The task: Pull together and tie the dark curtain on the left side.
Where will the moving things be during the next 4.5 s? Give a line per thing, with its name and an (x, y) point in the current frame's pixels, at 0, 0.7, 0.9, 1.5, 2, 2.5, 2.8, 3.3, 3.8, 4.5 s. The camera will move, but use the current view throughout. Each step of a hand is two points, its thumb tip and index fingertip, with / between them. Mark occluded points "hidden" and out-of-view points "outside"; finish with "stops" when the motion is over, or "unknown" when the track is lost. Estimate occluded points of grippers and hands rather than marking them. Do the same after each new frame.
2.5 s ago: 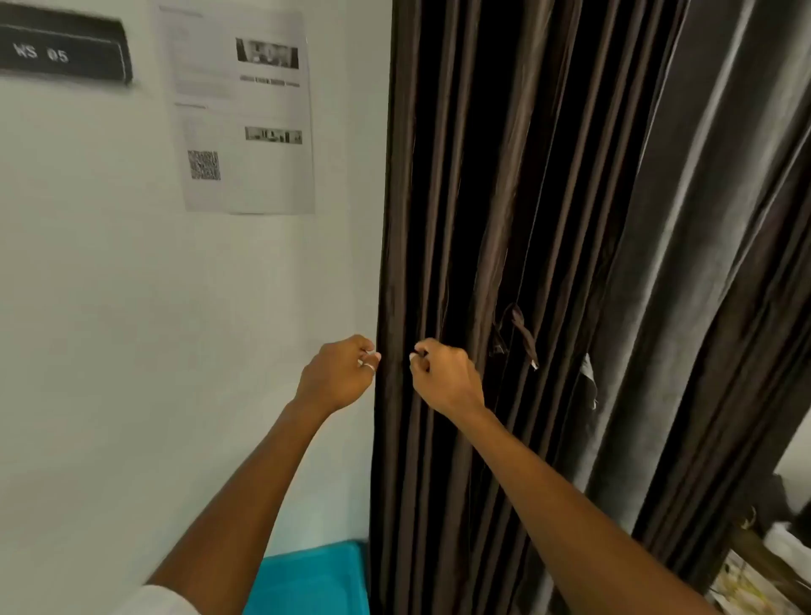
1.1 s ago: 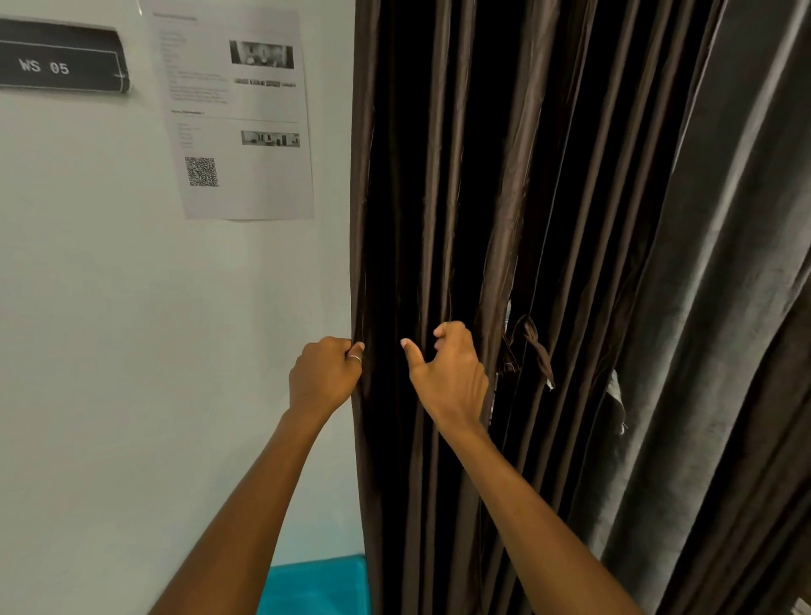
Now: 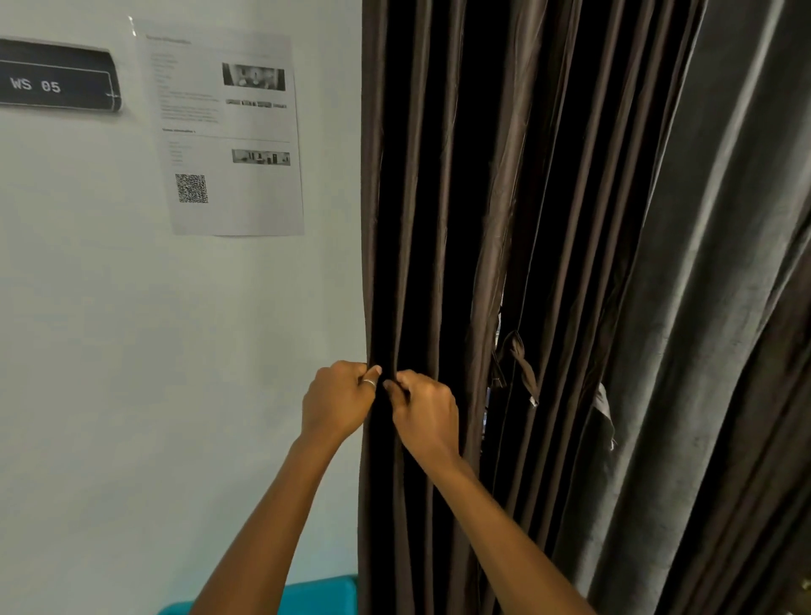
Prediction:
dark brown curtain: (424, 292) (430, 280) (430, 276) (432, 277) (412, 282) (425, 290) (433, 294) stops
left hand: (376, 364)/(361, 401) (390, 354)/(371, 386) (380, 353)/(368, 377) (377, 355)/(363, 381) (323, 349)/(308, 380) (353, 354)/(340, 385) (390, 357)/(376, 391) (405, 347)/(381, 397) (380, 353)/(372, 385) (355, 348)/(339, 385)
right hand: (391, 382)/(396, 398) (388, 388)/(382, 399) (378, 389)/(378, 401) (422, 351)/(455, 335) (490, 347)/(499, 366) (468, 362)/(480, 382) (414, 368)/(423, 386) (383, 388)/(380, 391) (424, 372)/(428, 360) (515, 350)/(536, 372)

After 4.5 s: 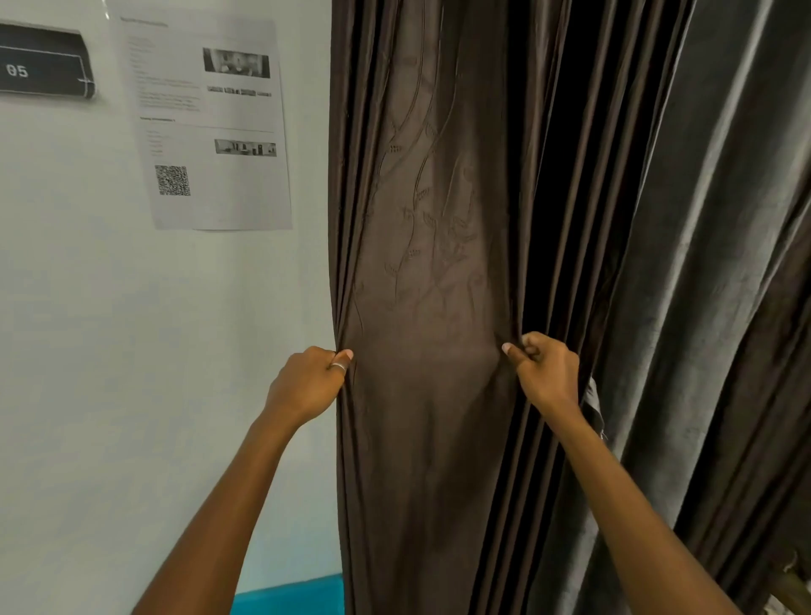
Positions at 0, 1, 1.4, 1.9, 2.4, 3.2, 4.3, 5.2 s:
dark brown curtain: (428, 292) (418, 297) (422, 286) (426, 274) (443, 277) (429, 279) (438, 273) (433, 268)
left hand: (346, 346)/(330, 384) (407, 358)/(408, 387) (416, 394)/(417, 414) (412, 324)/(385, 314) (434, 346)/(422, 334) (422, 341)/(421, 352) (435, 336)/(435, 322) (422, 338)/(400, 331)
right hand: (509, 345)/(530, 367) (416, 364)/(416, 377) (413, 344)/(429, 365) (444, 361)/(429, 348) (461, 361)/(441, 354) (420, 385)/(448, 336) (448, 327)/(423, 329) (445, 324)/(468, 356)

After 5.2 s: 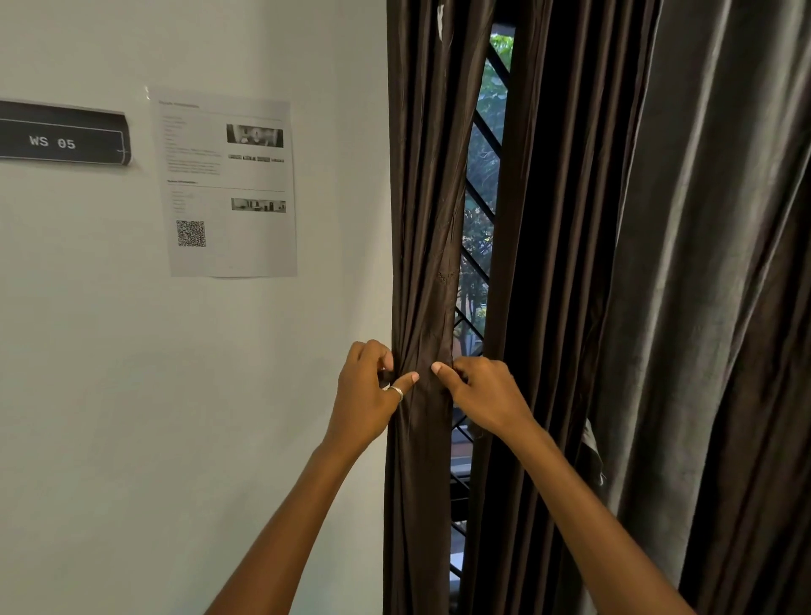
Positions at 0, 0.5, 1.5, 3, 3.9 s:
dark brown curtain: (423, 311) (415, 310) (415, 304) (399, 297) (414, 308)
brown fabric tie strap: hidden (458, 388) (416, 380) (387, 363) (418, 358)
left hand: (414, 375)/(392, 369) (392, 370)/(406, 364) (411, 358)/(414, 361) (376, 370)/(383, 358) (415, 386)/(408, 382)
right hand: (435, 362)/(457, 393) (445, 373)/(443, 374) (393, 398)/(416, 359) (391, 359)/(396, 358) (415, 347)/(419, 353)

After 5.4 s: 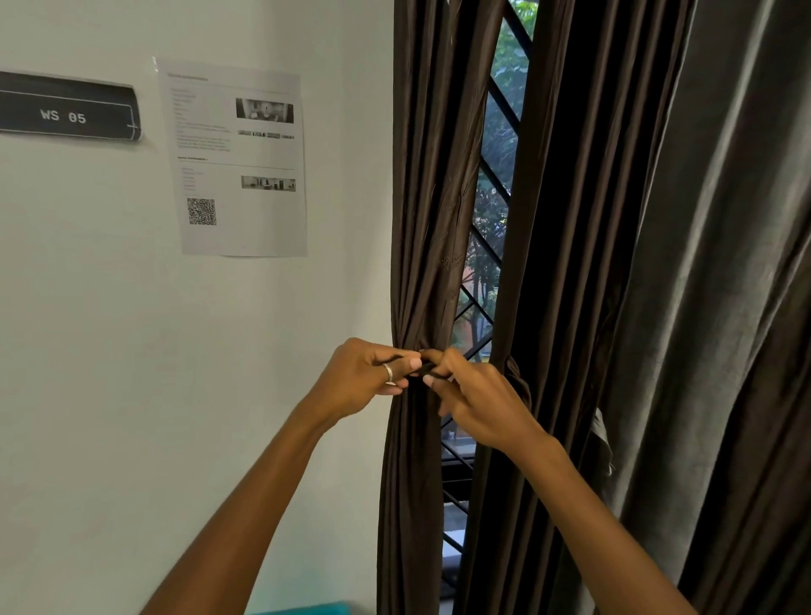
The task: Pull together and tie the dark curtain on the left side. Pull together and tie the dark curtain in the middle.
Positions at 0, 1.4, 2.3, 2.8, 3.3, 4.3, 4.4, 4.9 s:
dark brown curtain: (558, 311) (558, 311) (558, 311) (606, 342) (641, 349) (545, 330) (550, 326) (560, 313)
brown fabric tie strap: (421, 363) (409, 373) (399, 349) stops
brown fabric tie strap with white patch: (518, 382) (518, 382) (518, 382) (520, 369) (530, 401) (430, 432) (431, 431) (428, 424)
left hand: (414, 360)/(420, 353) (380, 376)/(373, 380) (466, 407)/(465, 401) (520, 424)/(509, 416) (530, 387)/(528, 395) (454, 364)/(443, 350) (457, 365)/(444, 351) (439, 358)/(428, 352)
right hand: (429, 380)/(434, 378) (428, 391)/(441, 402) (491, 414)/(492, 422) (522, 375)/(526, 360) (517, 409)/(508, 403) (551, 369)/(576, 355) (551, 365)/(578, 351) (599, 364)/(604, 365)

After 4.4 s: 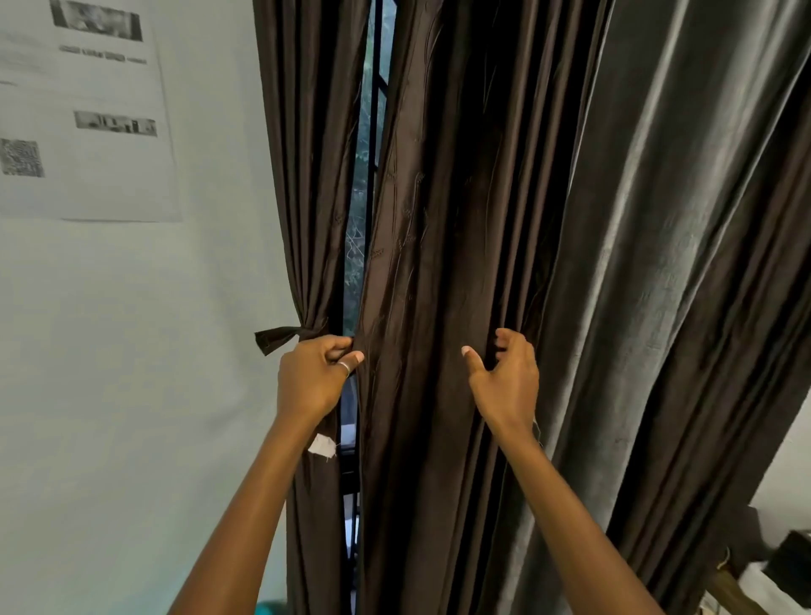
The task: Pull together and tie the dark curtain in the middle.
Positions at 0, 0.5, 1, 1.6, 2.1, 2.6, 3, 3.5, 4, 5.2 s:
dark brown curtain: (450, 304) (455, 290) (500, 302) (509, 307) (499, 301) (482, 298) (504, 303) (523, 304) (520, 298) (495, 289)
brown fabric tie strap with white patch: (323, 430) (319, 421) (411, 438) (435, 436) (414, 434) (369, 425) (411, 437) (435, 444) (450, 446) (374, 432)
left hand: (360, 351)/(348, 335) (339, 342)/(329, 335) (428, 361)/(422, 352) (454, 345)/(436, 360) (428, 347)/(420, 366) (374, 339)/(372, 356) (423, 349)/(419, 367) (450, 354)/(448, 373) (470, 344)/(442, 374) (397, 338)/(384, 362)
right hand: (467, 348)/(497, 331) (522, 344)/(528, 344) (472, 367)/(474, 368) (439, 384)/(432, 375) (484, 352)/(498, 336) (534, 349)/(537, 349) (493, 364)/(495, 360) (453, 370)/(449, 368) (446, 381)/(437, 371) (553, 341)/(556, 342)

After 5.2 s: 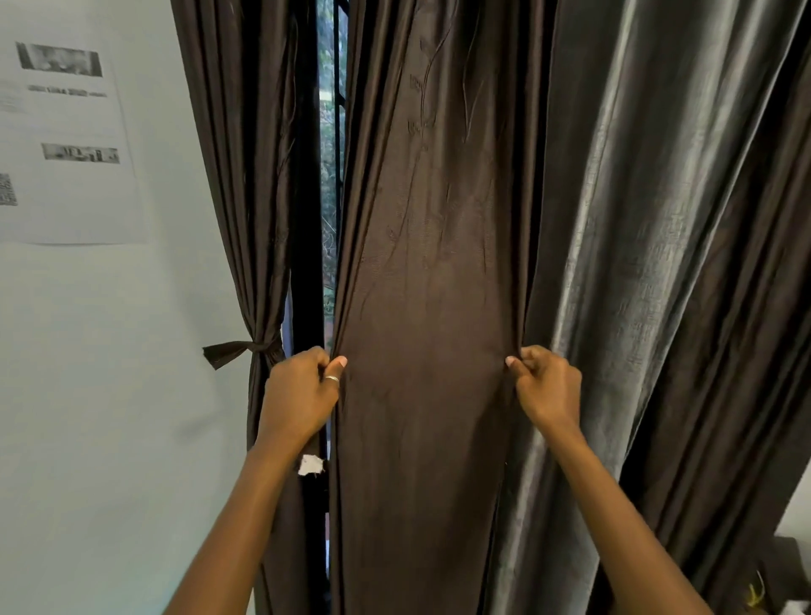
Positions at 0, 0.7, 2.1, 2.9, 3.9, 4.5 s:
dark brown curtain: (433, 304) (457, 316) (460, 303) (458, 307) (442, 301) (442, 304)
brown fabric tie strap with white patch: (312, 453) (413, 465) (391, 451) (362, 447) (403, 459) (378, 461)
left hand: (340, 356)/(326, 380) (421, 368)/(406, 397) (404, 363)/(385, 387) (380, 361)/(361, 387) (448, 362)/(410, 404) (421, 376)/(418, 405)
right hand: (513, 357)/(519, 358) (431, 380)/(427, 384) (499, 363)/(531, 343) (533, 374)/(537, 379) (422, 392)/(421, 399) (457, 358)/(459, 344)

